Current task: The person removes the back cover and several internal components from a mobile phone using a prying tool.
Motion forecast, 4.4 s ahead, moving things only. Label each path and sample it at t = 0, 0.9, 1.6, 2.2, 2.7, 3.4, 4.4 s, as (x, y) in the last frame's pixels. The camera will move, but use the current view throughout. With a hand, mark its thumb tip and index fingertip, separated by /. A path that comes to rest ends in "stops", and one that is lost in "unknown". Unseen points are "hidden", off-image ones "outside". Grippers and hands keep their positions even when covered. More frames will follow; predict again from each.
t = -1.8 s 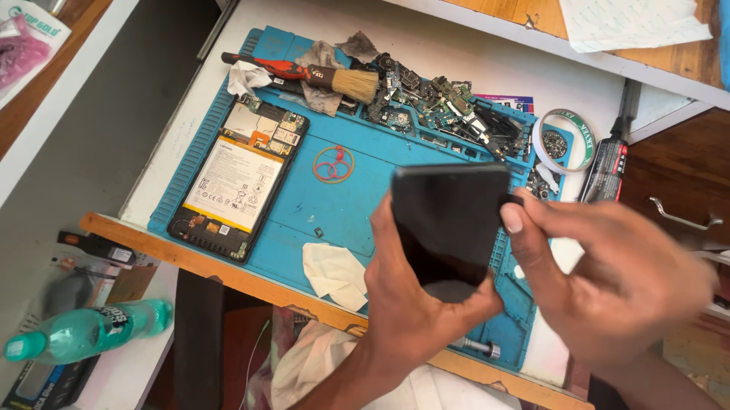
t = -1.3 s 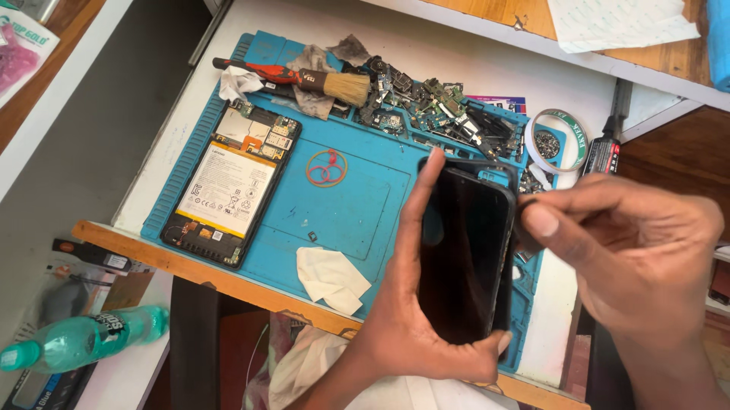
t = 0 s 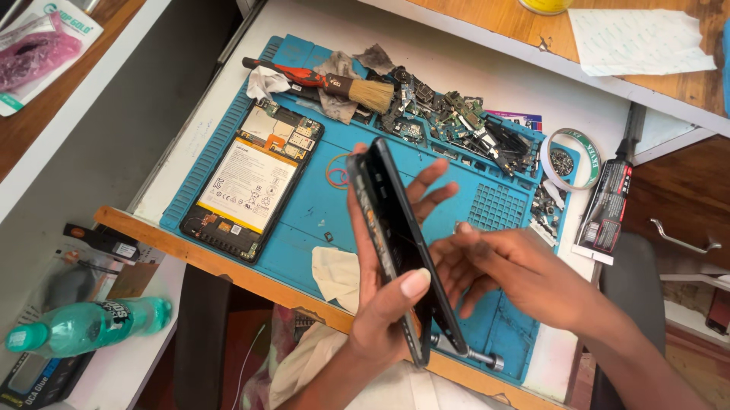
phone body with screen: (382, 247) hidden (447, 269) (447, 276) (445, 271) (449, 269) (460, 239)
dark POCO back cover: (417, 245) (402, 251) (368, 283) (384, 271) (367, 272) (383, 284) (416, 291)
black motherboard cover: hidden hidden (445, 209) (447, 215) (500, 175) hidden hidden
left hand: (429, 269)/(362, 156) (337, 217)/(420, 185) (397, 213)/(427, 159) (481, 288)/(433, 178) (341, 195)/(420, 150) (381, 204)/(431, 156) (367, 196)/(433, 159)
right hand: (464, 237)/(432, 268) (460, 364)/(454, 315) (477, 238)/(483, 197) (469, 239)/(471, 197) (523, 166)/(514, 182) (440, 257)/(450, 234) (489, 248)/(488, 233)

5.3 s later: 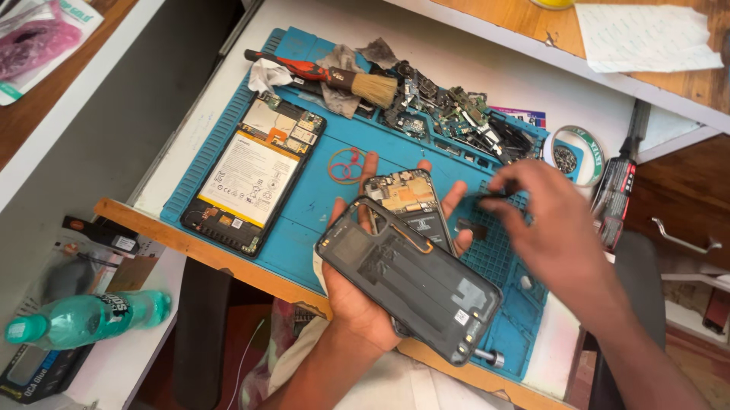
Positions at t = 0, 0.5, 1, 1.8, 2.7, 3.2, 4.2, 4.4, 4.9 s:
phone body with screen: (411, 220) (421, 199) (451, 212) (446, 205) (343, 236) (290, 234) (316, 164) (346, 180) (397, 239)
dark POCO back cover: (409, 279) (427, 294) (443, 306) (446, 295) (433, 200) (380, 200) (395, 192) stops
black motherboard cover: (497, 198) (456, 208) (428, 236) (406, 235) (400, 155) (380, 152) (391, 150) stops
black bottom speaker module: hidden hidden (424, 348) (433, 347) (373, 297) (338, 291) (332, 244) (348, 259) (389, 313)
black phone battery: (425, 229) hidden hidden hidden (348, 244) (307, 241) (324, 176) (349, 191) (396, 252)
left hand: (335, 198)/(375, 151) (377, 192)/(427, 155) (396, 198)/(438, 163) (393, 198)/(440, 166) (291, 185)/(295, 144) (265, 193)/(209, 153) (294, 98)/(282, 32) (331, 123)/(327, 63) (361, 168)/(397, 137)
right hand: (490, 206)/(498, 185) (500, 242)/(473, 195) (442, 264)/(438, 237) (432, 269)/(419, 249) (484, 213)/(477, 180) (414, 253)/(412, 195) (418, 238)/(425, 187) (477, 235)/(492, 202) (491, 231)/(509, 197)

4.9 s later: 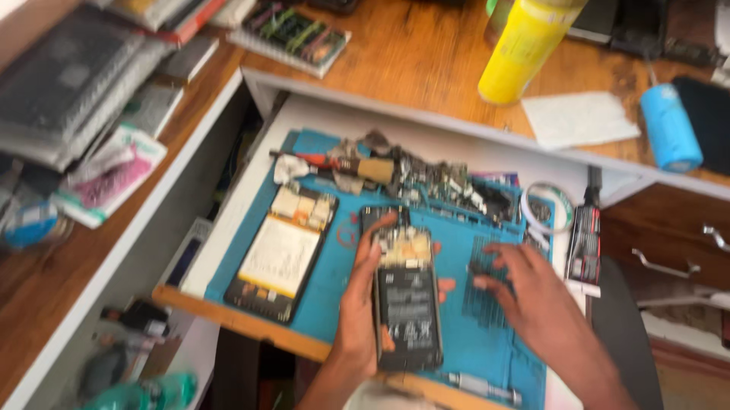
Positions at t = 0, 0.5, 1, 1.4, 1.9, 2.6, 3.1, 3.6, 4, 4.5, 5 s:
phone body with screen: (406, 298) (446, 293) (454, 300) (398, 304) (398, 306) (310, 284) (313, 294) (401, 346) (403, 331) (396, 326) (421, 317)
black bottom speaker module: (409, 360) (447, 354) (456, 364) (418, 366) (419, 367) (465, 313) (386, 320) hidden hidden hidden hidden
black phone battery: (407, 309) (445, 300) (455, 309) (403, 313) (403, 316) (322, 291) (323, 304) (406, 358) (410, 349) (402, 352) (423, 328)
left hand: (372, 247)/(395, 218) (410, 238)/(438, 220) (419, 242)/(460, 227) (340, 260)/(380, 228) (342, 264)/(376, 232) (241, 270)/(273, 225) (239, 270)/(279, 227) (361, 308)/(361, 247) (414, 337)/(406, 324) (386, 332)/(393, 318) (389, 379)/(395, 368)
right hand: (479, 281)/(488, 251) (464, 373)/(464, 324) (479, 396)/(489, 354) (443, 375)/(451, 340) (446, 360)/(452, 347) (481, 321)/(486, 280) (383, 340)/(383, 315) (430, 384)/(418, 341) (415, 393)/(417, 342) (402, 402)/(413, 328) (462, 366)/(435, 314)

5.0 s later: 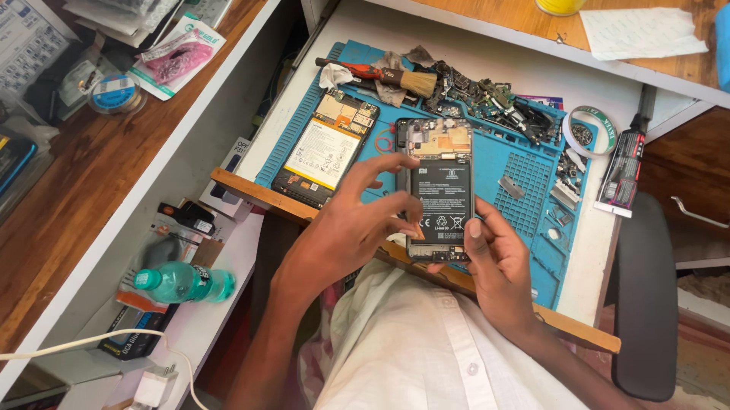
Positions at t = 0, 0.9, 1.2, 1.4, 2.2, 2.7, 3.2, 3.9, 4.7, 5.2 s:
phone body with screen: (440, 190) (432, 202) (438, 197) (449, 184) (502, 171) (504, 171) (503, 170) (496, 174) (490, 173) (482, 174)
black phone battery: (441, 203) (431, 207) hidden (399, 161) (434, 162) (431, 175) (440, 164) (431, 169) stops
left hand: (406, 227)/(414, 212) (416, 221)/(423, 213) (409, 182)/(418, 168) (366, 134)/(364, 127) (406, 131)/(410, 130) (442, 177)/(451, 178) (430, 201)/(421, 135) (415, 216)/(408, 151) (427, 222)/(422, 149) (432, 207)/(425, 153)
right hand: (474, 225)/(454, 195) (435, 253)/(439, 206) (441, 249)/(447, 198) (460, 236)/(464, 188) (503, 214)/(515, 180) (504, 213)/(515, 177) (504, 214)/(516, 176) (498, 214)/(504, 179) (493, 214)/(500, 179) (489, 221)/(496, 178)

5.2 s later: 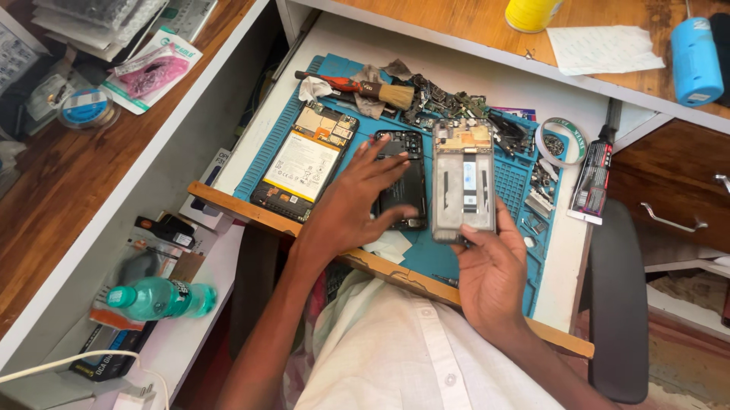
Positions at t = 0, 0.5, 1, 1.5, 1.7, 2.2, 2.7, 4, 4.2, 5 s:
phone body with screen: (463, 182) (452, 186) (444, 188) (452, 184) (448, 180) (445, 179) (440, 172) (432, 240) (439, 252) (438, 263)
left hand: (414, 216)/(407, 162) (444, 174)/(440, 157) (432, 169)/(442, 150) (443, 191)/(446, 177) (441, 245)/(446, 227) (432, 255)/(446, 235) (422, 246)/(440, 217) (361, 187)/(457, 121) (363, 199)/(475, 140) (380, 178)/(477, 157)
right hand: (470, 229)/(476, 186) (465, 247)/(475, 193) (441, 243)/(459, 191) (434, 245)/(464, 188) (437, 246)/(471, 185) (426, 252)/(461, 184) (430, 245)/(469, 181) (396, 322)/(409, 306) (400, 323)/(404, 315) (493, 293)/(514, 261)

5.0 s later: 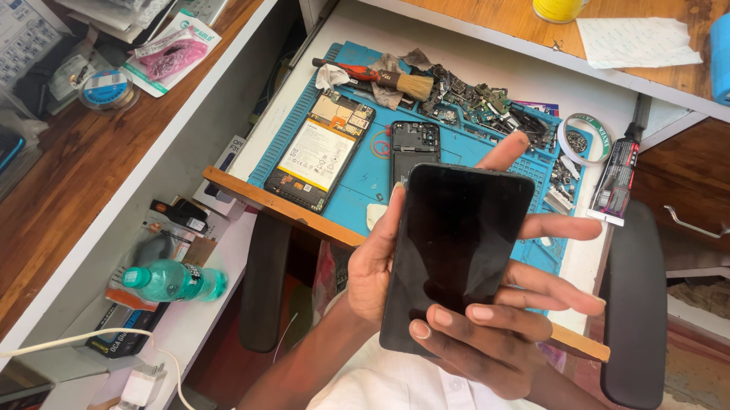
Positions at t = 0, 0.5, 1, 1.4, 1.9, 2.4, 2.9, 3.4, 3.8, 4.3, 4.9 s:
phone body with screen: (456, 260) (437, 243) (443, 237) (452, 231) (463, 215) (479, 134) (416, 178) (421, 185) (418, 183) (417, 183) (418, 176)
left hand: (401, 171)/(503, 151) (363, 165)/(467, 143) (448, 192)/(427, 132) (441, 177)/(443, 136) (439, 185)/(430, 127) (358, 141)/(375, 136) (379, 146)/(387, 135) (387, 158)/(384, 138) (379, 156)/(380, 131) (379, 158)/(383, 134) (382, 157)/(384, 135)
right hand: (509, 292)/(536, 260) (419, 305)/(417, 296) (469, 262)/(456, 214) (504, 236)/(460, 198) (466, 188)/(451, 160) (488, 102)/(463, 98) (406, 161)/(438, 115) (401, 163)/(434, 118) (432, 259)/(404, 132) (427, 251)/(412, 120) (426, 235)/(415, 110)

